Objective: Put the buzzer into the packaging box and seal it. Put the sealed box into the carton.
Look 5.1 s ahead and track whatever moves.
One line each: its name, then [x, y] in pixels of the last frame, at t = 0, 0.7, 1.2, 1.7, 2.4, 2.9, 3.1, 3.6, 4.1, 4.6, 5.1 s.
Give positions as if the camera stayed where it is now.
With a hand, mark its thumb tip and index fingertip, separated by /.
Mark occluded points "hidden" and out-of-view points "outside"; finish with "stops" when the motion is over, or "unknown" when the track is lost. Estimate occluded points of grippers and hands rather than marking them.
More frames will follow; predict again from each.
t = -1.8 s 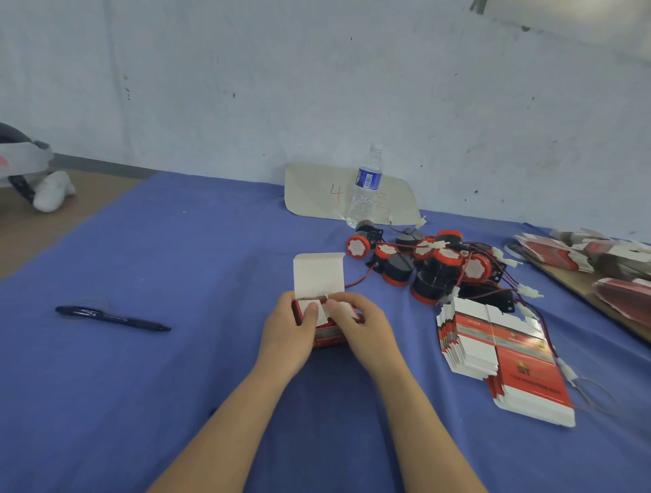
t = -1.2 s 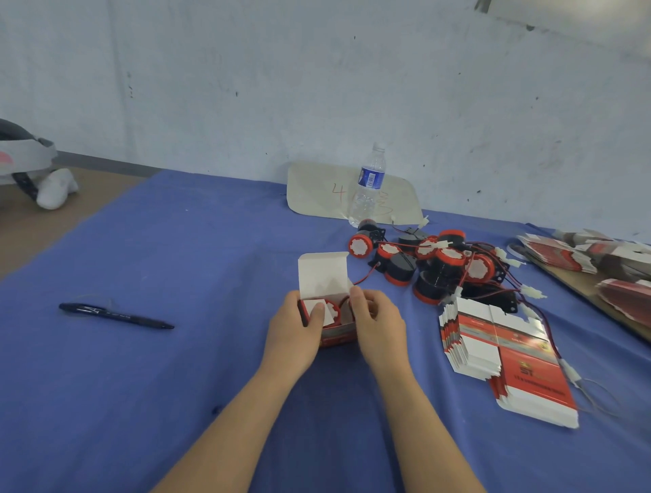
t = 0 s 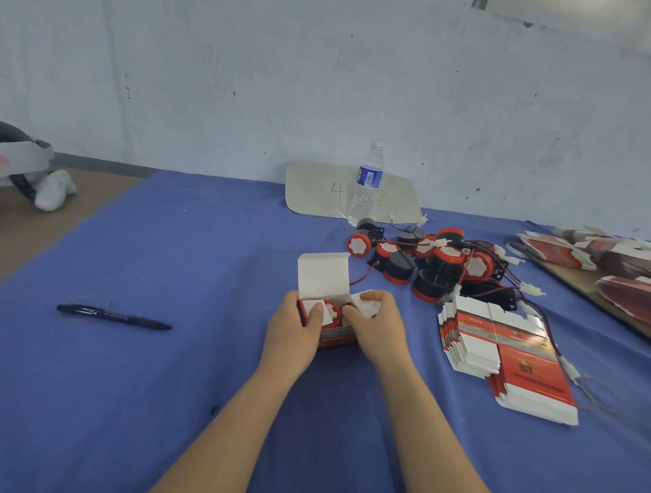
red and white packaging box: [331, 318] [335, 319] [324, 319] [329, 322] [328, 321] [329, 319] [329, 319] [326, 316] [322, 310] [330, 307] [327, 298]
left hand: [315, 300]/[313, 292] [331, 303]/[324, 301] [307, 300]/[300, 285] [310, 294]/[322, 300] [317, 301]/[326, 297] [323, 316]/[329, 293] [311, 311]/[332, 290] [308, 301]/[291, 269] [304, 303]/[290, 289] [307, 303]/[306, 291] [313, 294]/[309, 278]
right hand: [347, 305]/[361, 293] [358, 307]/[369, 300] [339, 305]/[333, 307] [338, 325]/[326, 297] [343, 304]/[329, 298] [345, 301]/[336, 289] [341, 301]/[333, 288] [340, 307]/[326, 299] [343, 309]/[336, 294] [333, 298]/[352, 286] [344, 293]/[347, 275]

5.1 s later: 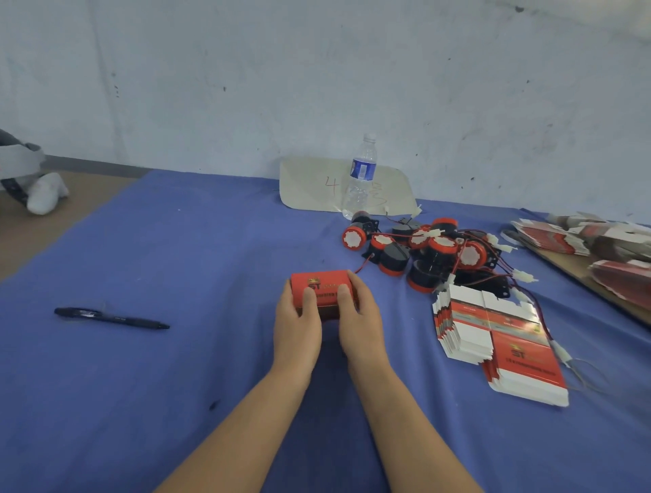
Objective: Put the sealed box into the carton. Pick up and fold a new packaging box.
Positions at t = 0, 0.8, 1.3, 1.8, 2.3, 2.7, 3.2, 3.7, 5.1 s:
red and white packaging box: [508, 335] [508, 335] [511, 339] [505, 320] [372, 250] [318, 259] [326, 281] [347, 283] [328, 292]
left hand: [308, 288]/[304, 273] outside [488, 318]/[474, 303] [480, 301]/[472, 292] [367, 231]/[338, 235] [314, 248]/[300, 241] [302, 253]/[303, 262] [321, 267]/[325, 251] [297, 274]/[315, 260]

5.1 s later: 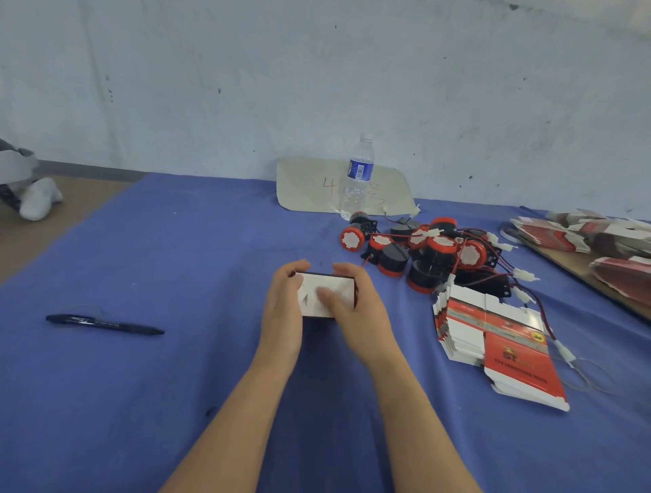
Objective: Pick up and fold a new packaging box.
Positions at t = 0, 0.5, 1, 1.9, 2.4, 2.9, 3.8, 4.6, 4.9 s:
red and white packaging box: [325, 295] [326, 298] [325, 297] [311, 295] [332, 306] [319, 305] [354, 281] [308, 288] [318, 285]
left hand: [294, 277]/[312, 262] [295, 273]/[317, 266] [298, 271]/[324, 270] [277, 265]/[266, 251] [326, 300]/[319, 282] [274, 297]/[265, 282] [335, 285]/[318, 271] [298, 289]/[300, 279] [320, 287]/[316, 267]
right hand: [322, 287]/[331, 265] [323, 292]/[328, 276] [314, 289]/[320, 272] [332, 274]/[321, 272] [360, 280]/[349, 282] [365, 293]/[361, 324] [352, 287]/[352, 276] [312, 298]/[297, 285] [327, 299]/[303, 285]

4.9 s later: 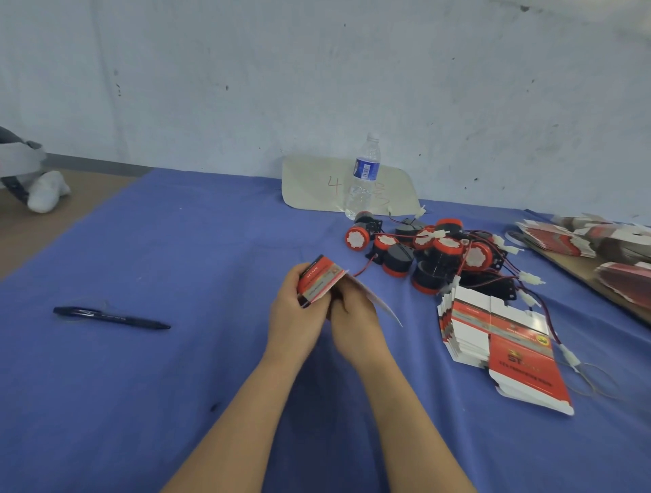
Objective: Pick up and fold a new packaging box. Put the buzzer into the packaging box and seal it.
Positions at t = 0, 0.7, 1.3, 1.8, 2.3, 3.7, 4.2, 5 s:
red and white packaging box: [324, 284] [330, 291] [306, 299] [315, 301] [321, 304] [263, 265] [282, 268] [321, 292]
red and black wired buzzer: [384, 248] [384, 248] [384, 248] [384, 248] [384, 248] [382, 247] [341, 307] [329, 289]
left hand: [326, 285]/[322, 265] [297, 251]/[325, 272] [256, 253]/[307, 276] [270, 255]/[313, 282] [281, 252]/[327, 271] [284, 264]/[264, 258] [301, 272]/[270, 272] [345, 317]/[334, 294]
right hand: [332, 297]/[309, 283] [326, 283]/[307, 281] [343, 268]/[321, 267] [350, 274]/[344, 295] [352, 276]/[341, 297] [319, 294]/[325, 278] [388, 296]/[399, 311] [322, 295]/[320, 254]

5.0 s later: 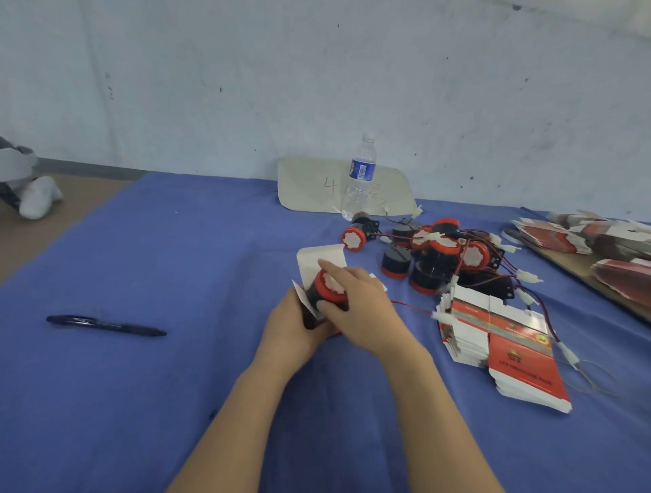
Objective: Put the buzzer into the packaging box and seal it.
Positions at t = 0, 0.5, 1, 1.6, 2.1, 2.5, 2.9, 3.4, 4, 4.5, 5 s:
red and white packaging box: [319, 295] [321, 295] [325, 297] [334, 303] [329, 304] stops
red and black wired buzzer: [328, 292] [333, 295] [325, 302] [327, 306] [325, 305] [325, 302] [327, 305] [330, 305] [331, 305] [330, 306] [325, 298]
left hand: [344, 320]/[332, 298] [347, 323]/[335, 295] [344, 318]/[331, 292] [327, 298]/[317, 295] [328, 298]/[318, 294] [328, 296]/[315, 291] [330, 295]/[321, 291] [331, 297]/[319, 294] [332, 298]/[316, 289] [334, 298]/[320, 293] [328, 294]/[296, 255]
right hand: [320, 298]/[317, 257] [322, 294]/[334, 268] [331, 290]/[335, 289] [407, 270]/[406, 254] [354, 304]/[363, 329] [360, 275]/[351, 275] [339, 281]/[341, 288] [361, 285]/[353, 283] [358, 286]/[354, 279] [361, 294]/[332, 286] [340, 287]/[340, 307]

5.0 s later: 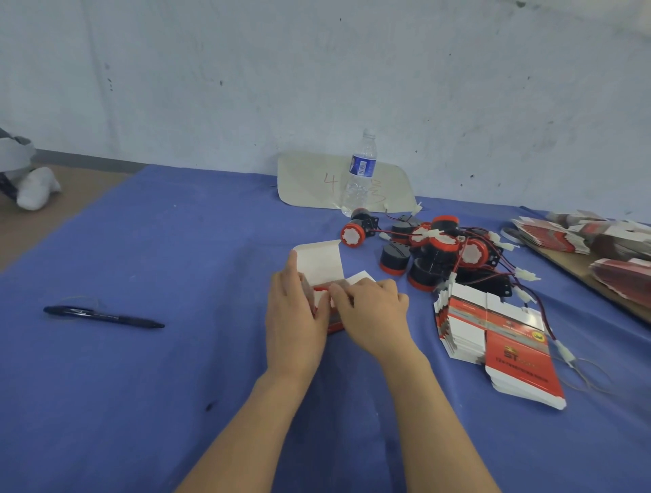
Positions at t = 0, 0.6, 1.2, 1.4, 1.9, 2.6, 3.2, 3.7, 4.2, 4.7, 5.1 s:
red and white packaging box: [327, 298] [320, 299] [333, 312] [335, 307] [337, 308] [333, 307] [328, 303] stops
left hand: [326, 288]/[295, 249] [303, 292]/[302, 267] [315, 289]/[325, 294] [337, 309]/[334, 289] [325, 284]/[324, 281] [314, 295]/[293, 270] [331, 300]/[316, 272] [332, 296]/[307, 270] [318, 293]/[295, 282] [319, 293]/[308, 288] [332, 295]/[298, 284]
right hand: [338, 281]/[338, 302] [338, 294]/[332, 273] [343, 310]/[326, 285] [346, 305]/[334, 286] [351, 281]/[348, 275] [347, 295]/[355, 273] [353, 283]/[337, 282] [351, 289]/[338, 282] [349, 295]/[338, 285] [347, 296]/[334, 289] [343, 300]/[338, 285]

